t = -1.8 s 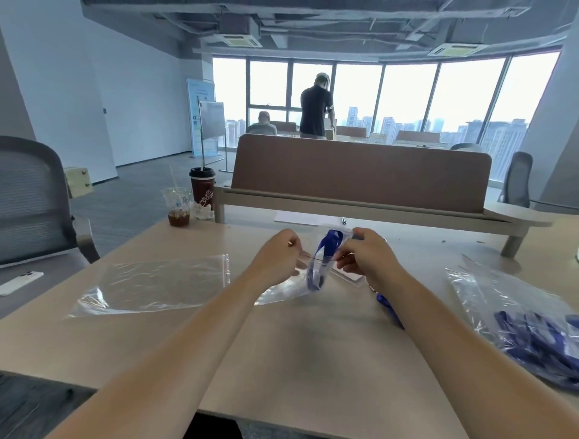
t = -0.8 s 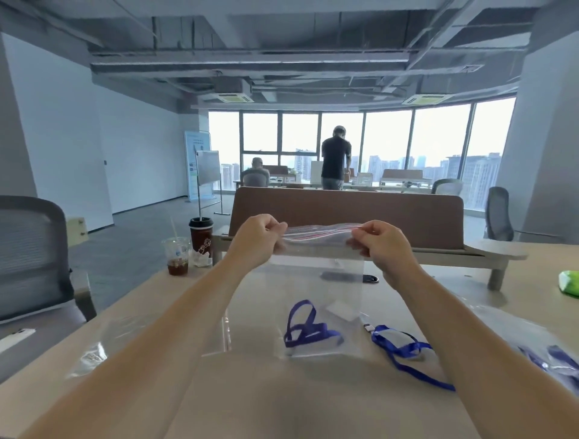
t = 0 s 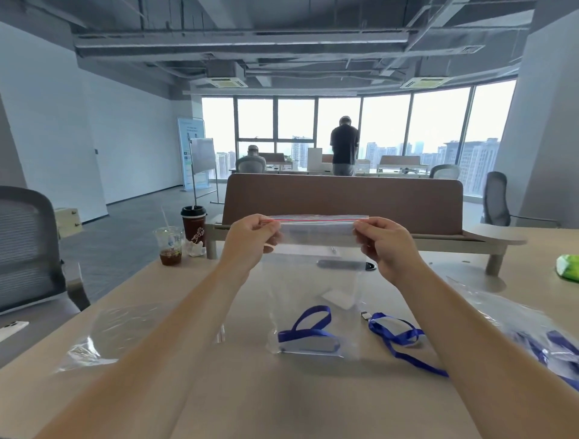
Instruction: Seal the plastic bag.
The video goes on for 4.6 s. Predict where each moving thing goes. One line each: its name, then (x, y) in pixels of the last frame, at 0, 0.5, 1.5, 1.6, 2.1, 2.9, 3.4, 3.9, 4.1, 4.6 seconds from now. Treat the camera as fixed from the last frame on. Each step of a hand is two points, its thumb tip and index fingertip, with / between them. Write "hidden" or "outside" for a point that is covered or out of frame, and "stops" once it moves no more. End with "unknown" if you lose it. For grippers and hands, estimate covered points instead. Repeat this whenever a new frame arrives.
clear zip bag: (315, 285) (312, 283) (311, 288) (311, 288) (311, 289) (315, 287) (364, 288) (506, 284) (552, 284) (537, 309)
blue lanyard with card holder: (308, 335) (301, 329) (302, 335) (301, 335) (302, 337) (305, 337) (353, 344) (513, 347) (555, 344) (550, 347)
left hand: (275, 223)/(280, 229) (278, 226)/(283, 226) (290, 228)/(291, 234) (291, 228)/(292, 232) (301, 230)/(301, 232) (295, 224)/(298, 229) (326, 215)/(336, 226) (432, 212)/(427, 233) (483, 209)/(474, 217) (496, 264)/(479, 246)
right hand: (355, 226)/(354, 226) (353, 232)/(352, 229) (338, 235)/(340, 237) (339, 235)/(341, 238) (316, 235)/(316, 233) (345, 230)/(349, 237) (424, 230)/(418, 244) outside/(568, 220) outside (574, 262)/(578, 268)

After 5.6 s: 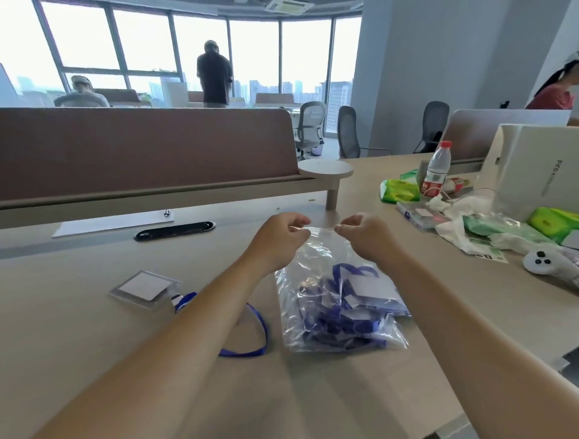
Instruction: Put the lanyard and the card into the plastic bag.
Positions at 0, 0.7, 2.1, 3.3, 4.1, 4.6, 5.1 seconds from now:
clear zip bag: (346, 270) (310, 283) stops
blue lanyard with card holder: (366, 284) (345, 287) (345, 287) (345, 287) (345, 287) (345, 287) hidden
blue lanyard with card holder: (185, 303) (185, 303) (118, 315) (93, 323) (49, 293) (27, 340) outside
left hand: (307, 229)/(309, 219) (141, 283)/(158, 278) (61, 292)/(61, 297) (60, 310)/(62, 308) (11, 263)/(16, 265) (26, 307)/(8, 321) outside
right hand: (335, 224)/(337, 227) (179, 274)/(187, 283) (111, 292)/(110, 294) (119, 297)/(114, 282) (80, 323)/(82, 327) (37, 332)/(43, 340) (27, 310)/(24, 315)

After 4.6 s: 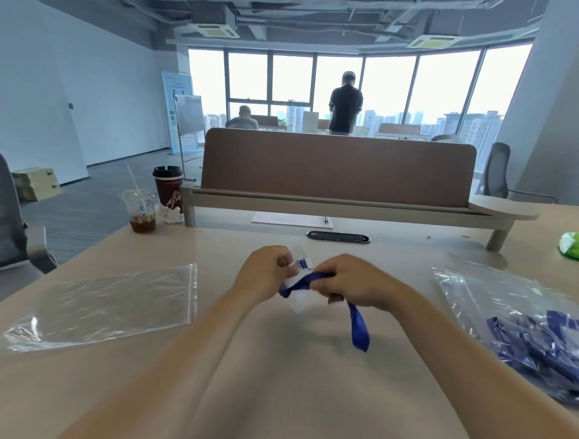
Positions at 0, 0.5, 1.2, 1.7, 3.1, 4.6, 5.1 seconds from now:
clear zip bag: (107, 306) (107, 306) (107, 306) (107, 306) (115, 308) (154, 310) (158, 311)
blue lanyard with card holder: (312, 285) (296, 282) (226, 272) (230, 299) (233, 288) (243, 292) (236, 294)
left hand: (291, 264)/(286, 270) (278, 272)/(274, 271) (209, 259)/(203, 272) (222, 279)/(212, 284) (173, 288)/(173, 283) (218, 292)/(220, 295) (216, 289)/(219, 295)
right hand: (312, 282)/(311, 289) (302, 266)/(299, 269) (240, 285)/(244, 292) (226, 286)/(236, 264) (235, 276)/(240, 279) (240, 287)/(243, 285) (231, 284)/(233, 286)

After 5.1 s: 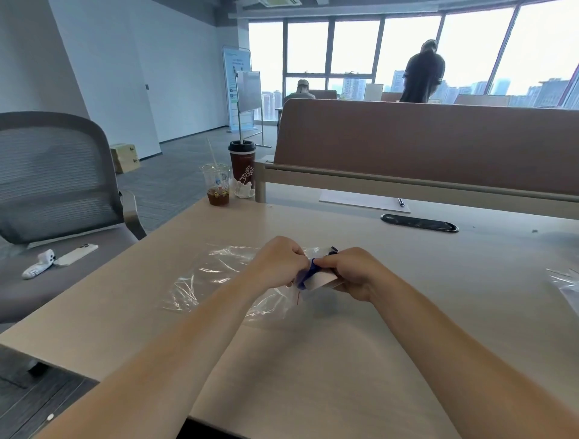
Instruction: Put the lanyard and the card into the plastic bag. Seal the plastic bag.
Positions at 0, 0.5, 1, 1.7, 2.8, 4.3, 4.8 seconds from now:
clear zip bag: (235, 281) (232, 282) (236, 276) (290, 263) (350, 266) (361, 279) (394, 273)
blue lanyard with card holder: (318, 273) (316, 273) (319, 282) (350, 282) (384, 286) (371, 278) (361, 280)
left hand: (301, 267)/(303, 273) (297, 272)/(302, 275) (297, 271)/(300, 276) (330, 276)/(331, 275) (359, 288)/(364, 296) (362, 262)/(359, 268) (364, 247)/(359, 253)
right hand: (314, 263)/(315, 265) (320, 261)/(317, 264) (324, 271)/(321, 269) (353, 272)/(354, 273) (394, 279)/(413, 289) (417, 271)/(403, 273) (429, 247)/(440, 219)

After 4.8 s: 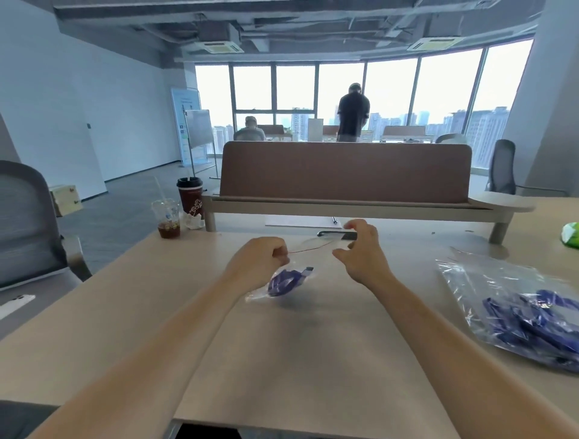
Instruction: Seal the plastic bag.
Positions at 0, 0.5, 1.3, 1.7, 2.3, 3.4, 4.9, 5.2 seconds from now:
clear zip bag: (294, 267) (298, 259) (324, 240) (318, 254) (319, 257) (328, 263) (543, 297) (518, 300)
blue lanyard with card holder: (288, 281) (294, 285) (317, 291) (310, 305) (315, 309) (319, 313) (568, 341) (538, 331)
left hand: (286, 255)/(283, 260) (265, 221)/(265, 225) (285, 171)/(287, 172) (289, 187)/(291, 191) (294, 194)/(299, 201) (302, 195)/(309, 207) (495, 233)/(487, 232) (478, 247)/(472, 244)
right hand: (335, 250)/(340, 228) (340, 218)/(343, 229) (368, 177)/(369, 177) (354, 193)/(355, 199) (339, 197)/(339, 193) (362, 205)/(366, 212) (573, 257)/outside (547, 269)/(551, 271)

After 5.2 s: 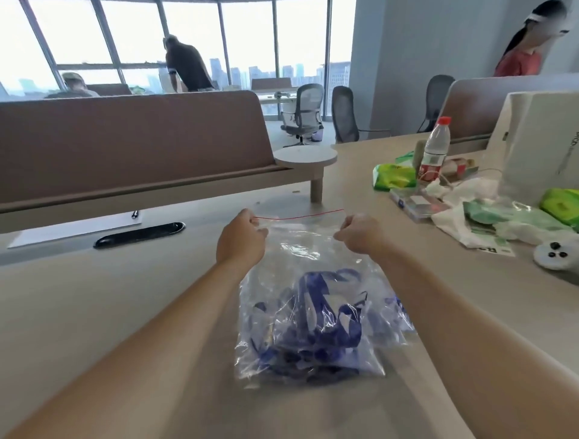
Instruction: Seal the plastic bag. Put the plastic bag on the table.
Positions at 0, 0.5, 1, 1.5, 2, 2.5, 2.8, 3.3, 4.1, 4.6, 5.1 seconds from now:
clear zip bag: (309, 281) (325, 297) (331, 284) (323, 292) (320, 292) (307, 271) (263, 212) (93, 75) outside hidden hidden
blue lanyard with card holder: (327, 312) (357, 328) (355, 322) (355, 327) (356, 327) (334, 304) (263, 251) (70, 111) outside hidden hidden
stack of bagged blue lanyards: (308, 319) (308, 319) (302, 270) (305, 281) (307, 281) (292, 254) (242, 170) outside hidden hidden hidden
left hand: (265, 227)/(257, 226) (264, 228)/(269, 223) (287, 230)/(261, 226) (282, 242)/(259, 268) (288, 232)/(272, 258) (277, 222)/(275, 217) (252, 164)/(251, 169) (57, 20)/(67, 24) outside unknown
right hand: (335, 235)/(339, 236) (350, 248)/(354, 249) (361, 231)/(355, 241) (352, 246)/(349, 243) (345, 249)/(343, 244) (326, 232)/(343, 232) (298, 185)/(295, 185) (142, 47)/(164, 75) outside unknown

